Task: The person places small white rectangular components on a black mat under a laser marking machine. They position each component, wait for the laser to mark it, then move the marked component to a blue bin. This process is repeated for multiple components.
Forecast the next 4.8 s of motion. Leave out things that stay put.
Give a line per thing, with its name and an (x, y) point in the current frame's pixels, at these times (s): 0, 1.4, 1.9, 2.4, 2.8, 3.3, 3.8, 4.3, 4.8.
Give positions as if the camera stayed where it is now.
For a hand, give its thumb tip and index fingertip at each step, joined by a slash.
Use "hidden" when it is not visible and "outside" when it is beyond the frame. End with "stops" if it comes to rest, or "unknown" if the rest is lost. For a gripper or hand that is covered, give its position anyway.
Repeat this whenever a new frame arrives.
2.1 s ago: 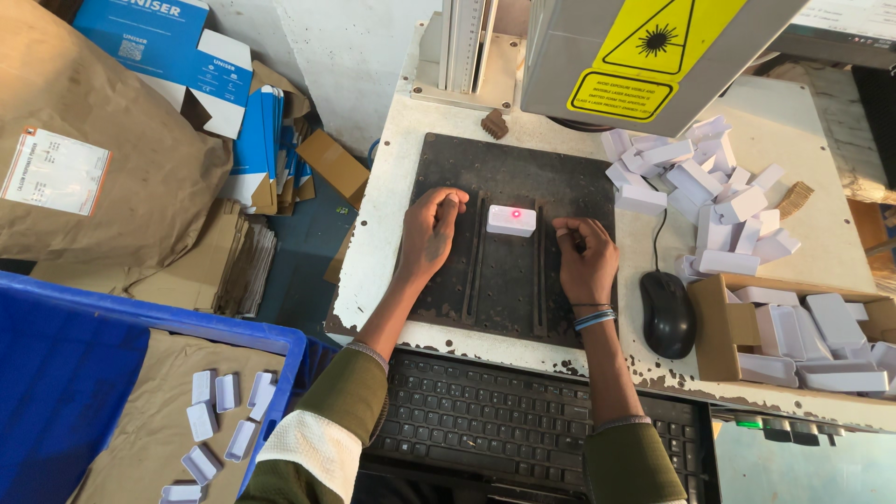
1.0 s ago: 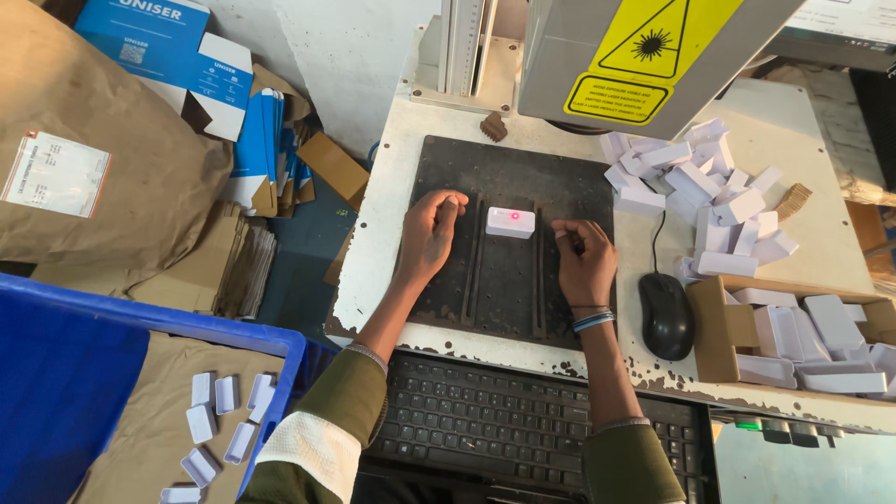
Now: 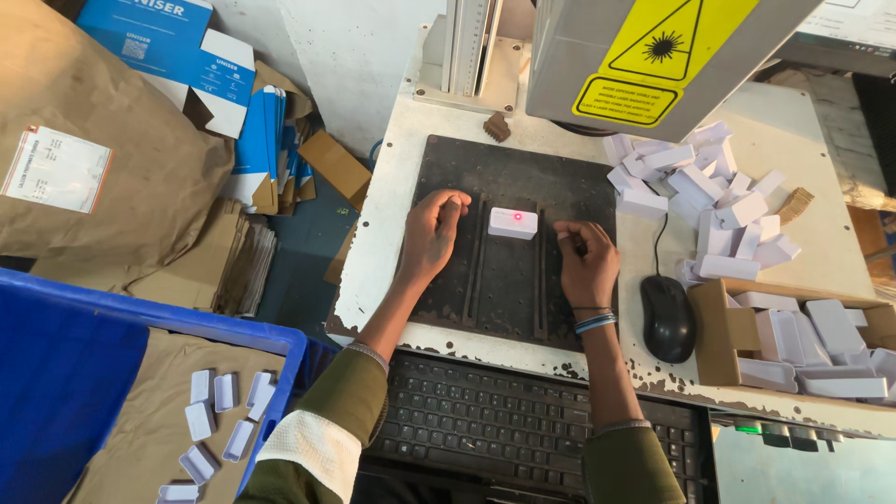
small white rectangular component: (512, 223) (193, 343) (153, 397) (224, 394) stops
small white rectangular component: (644, 203) hidden hidden hidden (628, 203) (598, 203) (510, 227) stops
left hand: (460, 195)/(468, 197) (195, 364)/(153, 355) (159, 395)/(117, 416) (108, 382)/(85, 388) (162, 308)/(143, 316) (386, 238)/(379, 225) (503, 255)/(500, 209) (497, 246)/(490, 214) (496, 246)/(488, 219)

